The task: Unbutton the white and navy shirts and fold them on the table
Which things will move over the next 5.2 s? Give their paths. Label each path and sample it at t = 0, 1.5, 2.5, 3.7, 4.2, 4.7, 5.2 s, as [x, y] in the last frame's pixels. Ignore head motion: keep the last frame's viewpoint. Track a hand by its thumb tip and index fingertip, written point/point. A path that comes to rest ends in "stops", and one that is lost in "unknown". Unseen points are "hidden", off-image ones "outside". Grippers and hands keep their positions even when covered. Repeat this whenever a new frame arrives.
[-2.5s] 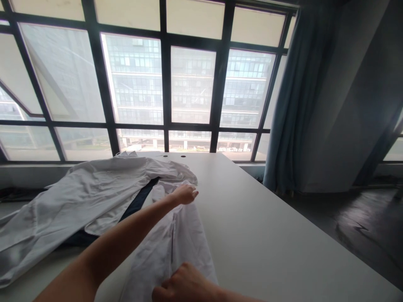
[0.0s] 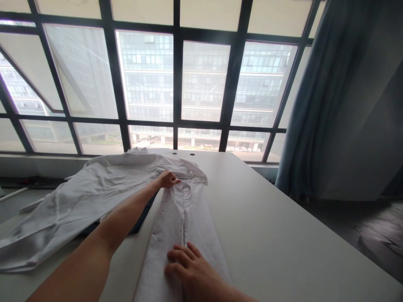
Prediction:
white button-up shirt: [184, 231] [182, 236] [182, 235] [183, 265] [182, 286] [184, 242] [185, 236]
left hand: [180, 181]/[172, 185] [178, 201]/[180, 203] [176, 187]/[175, 184] [135, 291]/[165, 263] outside/[166, 298] [159, 223]/[159, 235] [165, 199]/[164, 199]
right hand: [170, 288]/[163, 272] outside/[162, 278] outside/[161, 276] [227, 265]/[208, 230] outside/[206, 294] [209, 216]/[207, 225] [205, 224]/[202, 213]

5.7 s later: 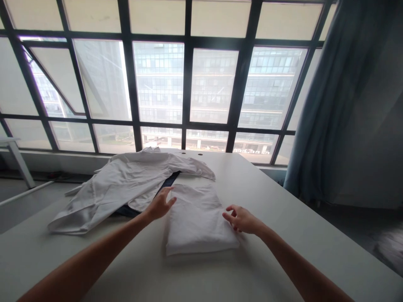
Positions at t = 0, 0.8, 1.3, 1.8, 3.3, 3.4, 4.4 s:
white button-up shirt: [196, 218] [193, 214] [205, 245] [202, 256] [190, 233] [189, 231] [208, 230]
left hand: [177, 197]/[176, 189] [201, 257]/[205, 229] [195, 275]/[206, 264] [178, 208]/[175, 206] [178, 209]/[172, 198] [185, 216]/[182, 203] [191, 228]/[195, 212]
right hand: [222, 213]/[224, 210] [204, 226]/[203, 211] [220, 208]/[222, 202] [220, 208]/[220, 201] [198, 220]/[198, 208] [194, 231]/[194, 215] [206, 223]/[205, 209]

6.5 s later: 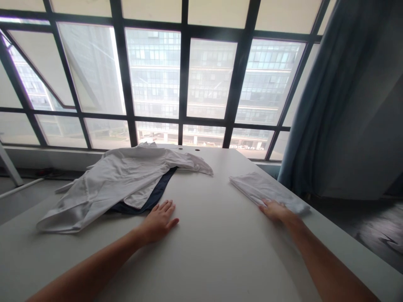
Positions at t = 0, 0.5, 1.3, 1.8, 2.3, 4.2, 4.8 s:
white button-up shirt: [268, 191] [271, 192] [277, 193] stops
white long-sleeved shirt: [118, 180] [118, 180] [132, 183] [158, 220] [159, 222] [184, 205] [185, 218]
left hand: [178, 219]/[176, 207] [167, 198]/[166, 200] [168, 200]/[168, 205] [147, 193]/[148, 192] [134, 204]/[135, 202] [171, 173]/[169, 165] [142, 245]/[144, 245]

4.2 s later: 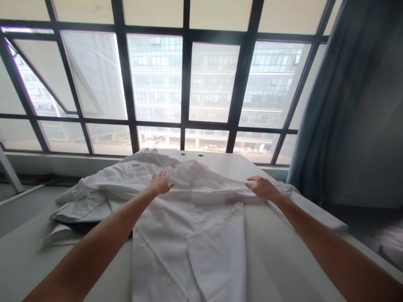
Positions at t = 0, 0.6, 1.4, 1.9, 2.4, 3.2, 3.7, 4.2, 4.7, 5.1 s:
white long-sleeved shirt: [189, 222] [191, 246] [198, 251] stops
left hand: [173, 184]/[171, 175] [138, 289]/[141, 288] outside/[187, 267] [191, 223]/[189, 229] unknown
right hand: [246, 183]/[245, 181] [245, 239]/[243, 243] [251, 262]/[241, 245] [193, 226]/[201, 231] [199, 222]/[201, 224] [200, 223]/[199, 223] [196, 223]/[198, 225] [198, 219]/[201, 226] [202, 218]/[202, 218] [193, 209]/[200, 212]

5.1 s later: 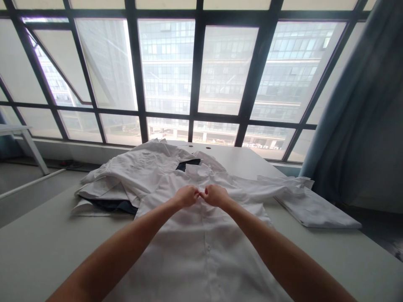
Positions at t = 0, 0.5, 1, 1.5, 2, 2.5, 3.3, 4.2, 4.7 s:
white long-sleeved shirt: [205, 233] [205, 226] [205, 229] [204, 228] [204, 228] [205, 236] [202, 217] [203, 232] [204, 232]
left hand: [199, 197]/[199, 201] [199, 193]/[198, 193] [204, 189]/[199, 194] [204, 187]/[202, 194] [202, 188]/[201, 192] [202, 199]/[202, 190] [198, 172]/[195, 178] [196, 177]/[195, 179] [189, 187]/[194, 184]
right hand: [200, 196]/[207, 199] [202, 190]/[205, 193] [204, 191]/[203, 193] [202, 191]/[203, 193] [201, 189]/[204, 194] [208, 195]/[211, 188] [204, 176]/[200, 173] [216, 181]/[219, 173] [218, 177]/[219, 183]

